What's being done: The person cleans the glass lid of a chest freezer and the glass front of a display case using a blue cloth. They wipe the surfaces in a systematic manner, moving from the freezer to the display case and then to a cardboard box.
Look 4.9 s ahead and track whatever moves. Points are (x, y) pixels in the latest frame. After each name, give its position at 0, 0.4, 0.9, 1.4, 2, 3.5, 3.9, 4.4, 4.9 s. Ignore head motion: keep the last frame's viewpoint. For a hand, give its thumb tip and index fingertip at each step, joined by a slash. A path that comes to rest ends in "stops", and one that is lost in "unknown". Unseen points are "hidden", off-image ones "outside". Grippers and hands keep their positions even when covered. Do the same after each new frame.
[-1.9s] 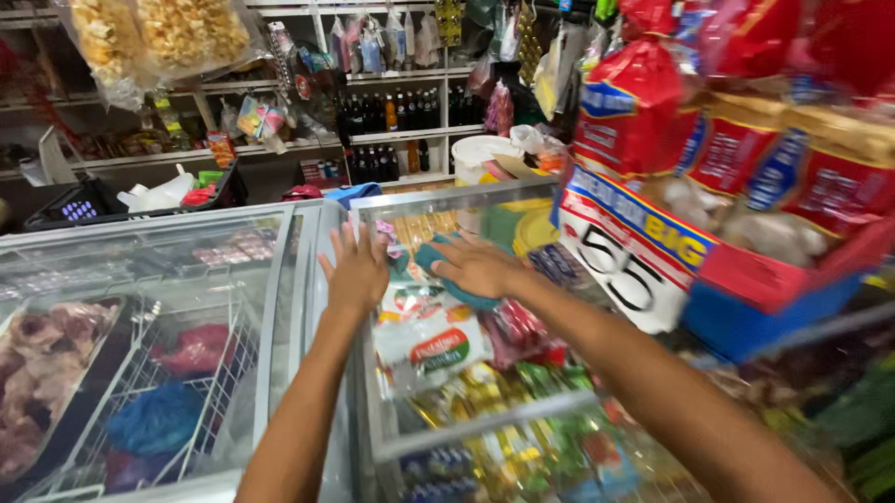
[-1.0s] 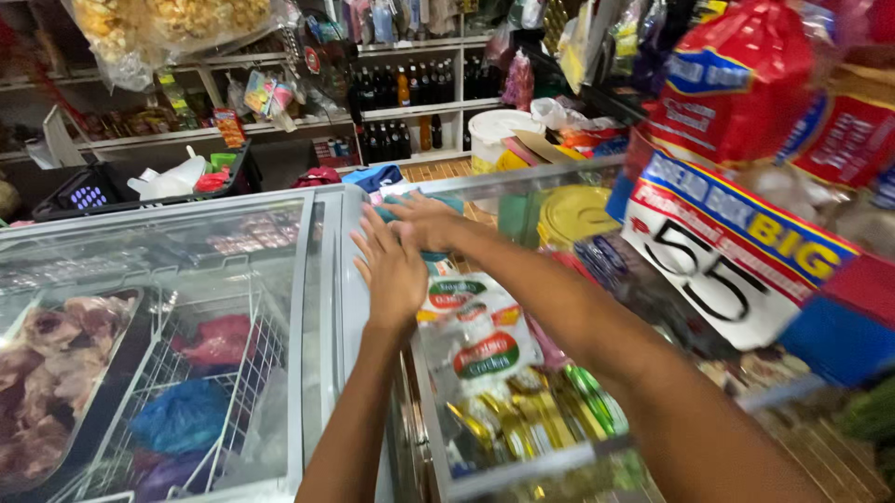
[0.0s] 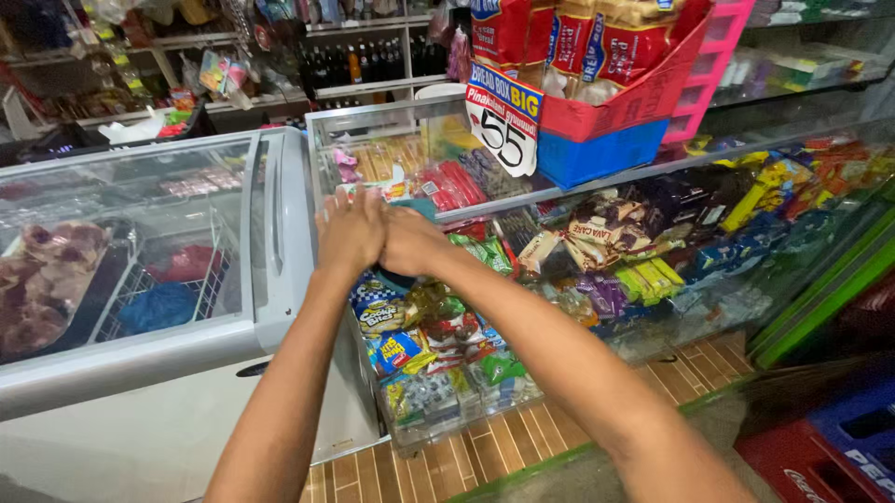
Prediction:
blue cleaning cloth: (410, 240) (490, 238) (446, 177) (450, 131) (356, 131) (409, 254) (360, 197) (332, 139) (400, 111)
left hand: (375, 196)/(357, 185) (384, 206)/(362, 190) (337, 157)/(315, 143) (338, 135)/(326, 127) (334, 123)/(315, 114) (370, 210)/(334, 191) (317, 156)/(292, 146) (337, 154)/(324, 140) (332, 145)/(307, 136)
right hand: (374, 251)/(357, 224) (466, 220)/(469, 205) (426, 164)/(430, 149) (431, 123)/(437, 112) (344, 138)/(335, 130) (353, 271)/(346, 240) (328, 182)/(326, 168) (319, 144)/(313, 136) (378, 102)/(381, 93)

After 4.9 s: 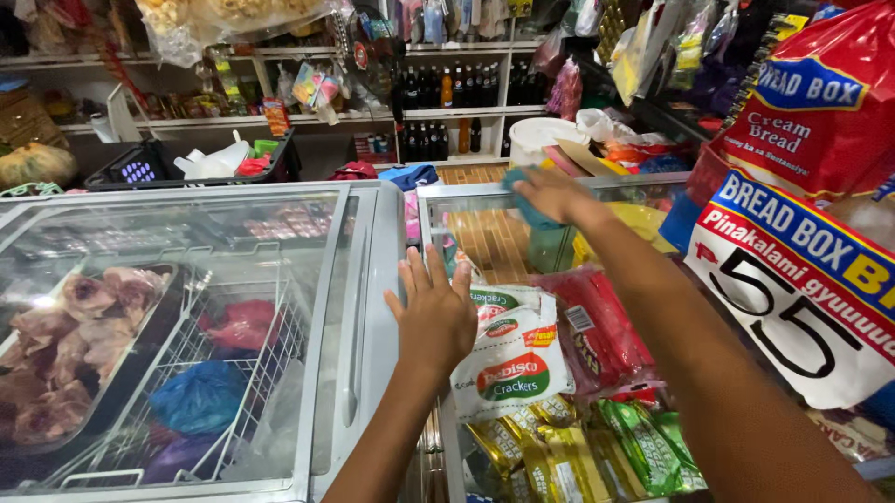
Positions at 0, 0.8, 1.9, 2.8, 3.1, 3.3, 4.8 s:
blue cleaning cloth: (538, 200) (656, 429) (558, 218) (645, 318) (666, 351) (669, 361) (658, 367)
left hand: (465, 276)/(427, 250) (475, 286)/(440, 254) (468, 242)/(434, 227) (539, 301)/(489, 261) (543, 310)/(495, 270) (542, 311)/(495, 270) (527, 286)/(481, 262)
right hand: (514, 188)/(515, 172) (603, 417)/(583, 343) (530, 203)/(529, 183) (613, 294)/(619, 255) (627, 336)/(630, 289) (631, 344)/(634, 295) (617, 347)/(607, 291)

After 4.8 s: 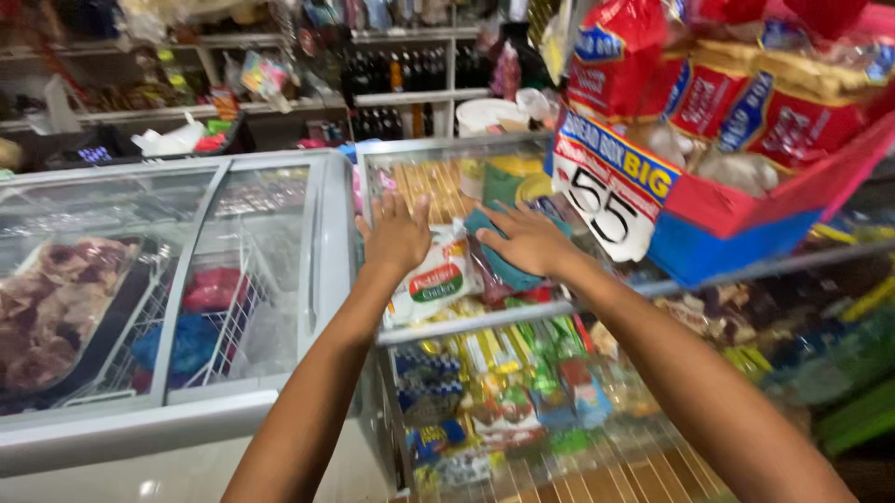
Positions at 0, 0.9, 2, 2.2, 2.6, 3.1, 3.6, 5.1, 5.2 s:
blue cleaning cloth: (512, 249) (471, 169) (422, 217) (411, 254) (453, 312) (624, 311) (715, 304) outside outside
left hand: (421, 200)/(393, 190) (393, 175)/(368, 168) (387, 166)/(361, 159) (398, 168)/(368, 158) (483, 179)/(451, 161) (589, 230)/(545, 211) (711, 296)/(641, 261) outside outside
right hand: (479, 233)/(480, 201) (444, 159)/(450, 142) (381, 216)/(379, 185) (365, 248)/(362, 216) (421, 302)/(421, 277) (604, 295)/(597, 263) (712, 343)/(677, 322) outside outside

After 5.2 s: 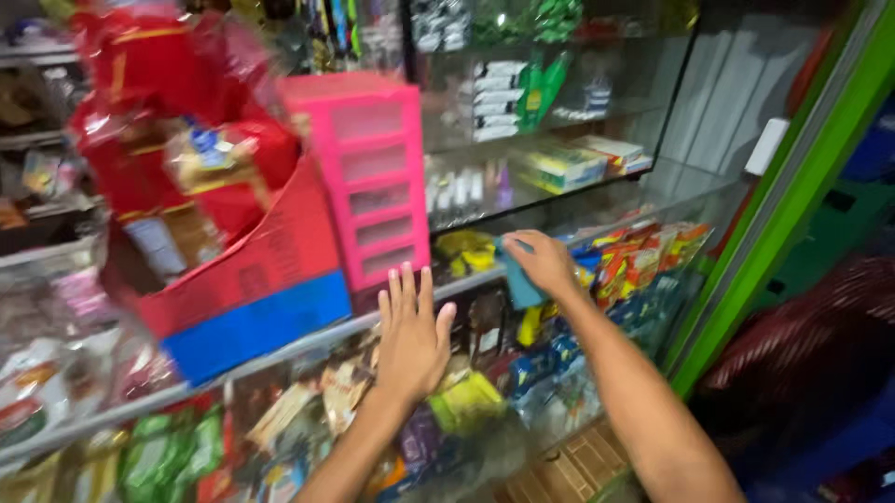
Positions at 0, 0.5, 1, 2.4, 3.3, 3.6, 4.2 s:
blue cleaning cloth: (522, 272) (558, 250) (586, 232) (653, 210) (455, 287) (402, 322) (226, 380)
left hand: (450, 302)/(422, 262) (523, 234)/(506, 202) (538, 238)/(517, 215) (557, 209)/(526, 192) (369, 351)/(328, 331) (277, 413)/(208, 399) outside
right hand: (509, 237)/(511, 231) (472, 260)/(463, 232) (559, 225)/(561, 217) (631, 196)/(633, 195) (432, 316)/(415, 298) (388, 357)/(357, 345) (207, 418)/(158, 419)

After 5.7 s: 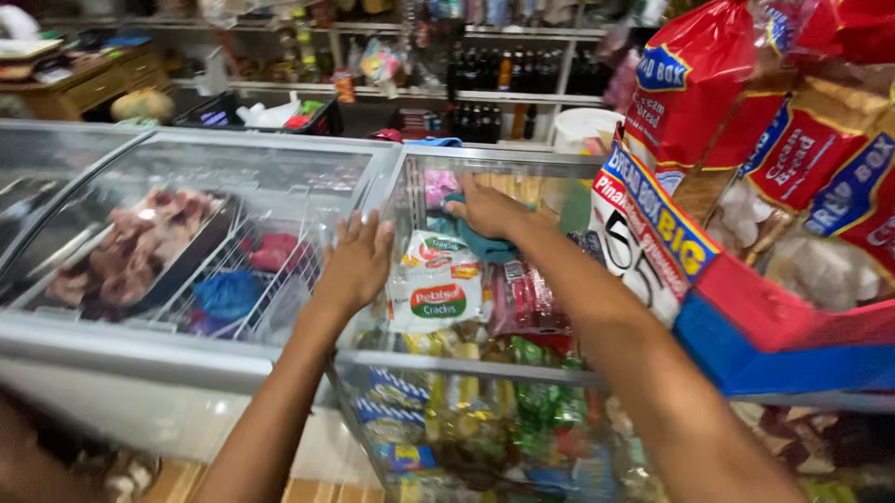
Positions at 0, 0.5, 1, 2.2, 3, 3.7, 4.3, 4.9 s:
blue cleaning cloth: (480, 229) (558, 217) (535, 182) (446, 256) (447, 202) (572, 175) (444, 239) (461, 228)
left hand: (389, 232)/(373, 214) (424, 186)/(414, 169) (416, 175)/(409, 167) (425, 175)/(413, 169) (418, 178)/(403, 171) (416, 177)/(401, 171) (409, 177)/(397, 172) (408, 181)/(395, 175)
right hand: (451, 206)/(466, 194) (537, 187)/(559, 181) (509, 153)/(527, 148) (416, 251)/(430, 222) (420, 195)/(423, 177) (549, 153)/(567, 141) (417, 234)/(425, 203) (435, 220)/(451, 201)

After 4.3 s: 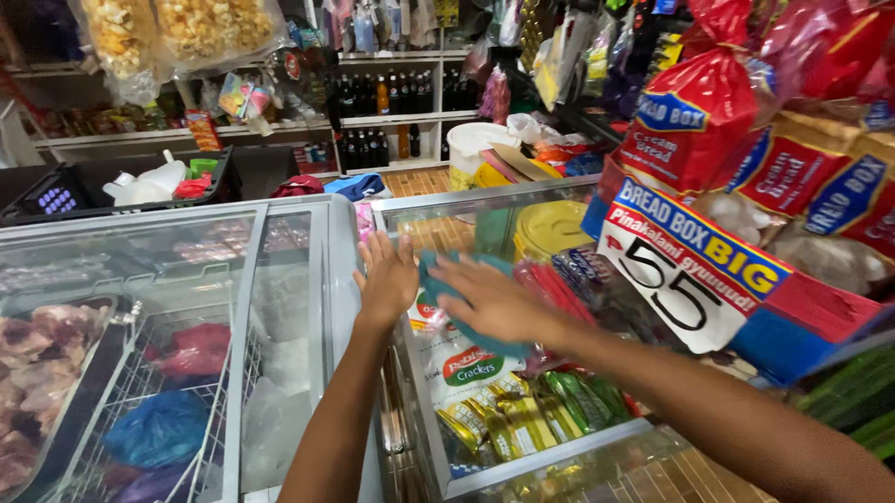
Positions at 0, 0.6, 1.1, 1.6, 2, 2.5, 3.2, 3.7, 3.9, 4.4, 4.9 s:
blue cleaning cloth: (474, 300) (484, 284) (524, 263) (404, 227) (507, 220) (577, 296) (483, 455) (667, 412) (680, 413) (828, 376) outside
left hand: (407, 239)/(378, 233) (406, 244)/(377, 237) (414, 238)/(385, 229) (406, 236)/(376, 232) (399, 261)/(377, 256) (415, 317)/(381, 306) outside/(394, 458) outside/(617, 472) outside/(652, 459) outside/(739, 464) outside/(850, 447)
right hand: (446, 302)/(438, 266) (458, 282)/(462, 257) (488, 255)/(489, 227) (384, 228)/(379, 208) (482, 212)/(487, 191) (542, 289)/(546, 255) (453, 479)/(452, 433) (641, 455)/(645, 422) (670, 451)/(671, 418) (801, 391)/(830, 366) (880, 371)/outside

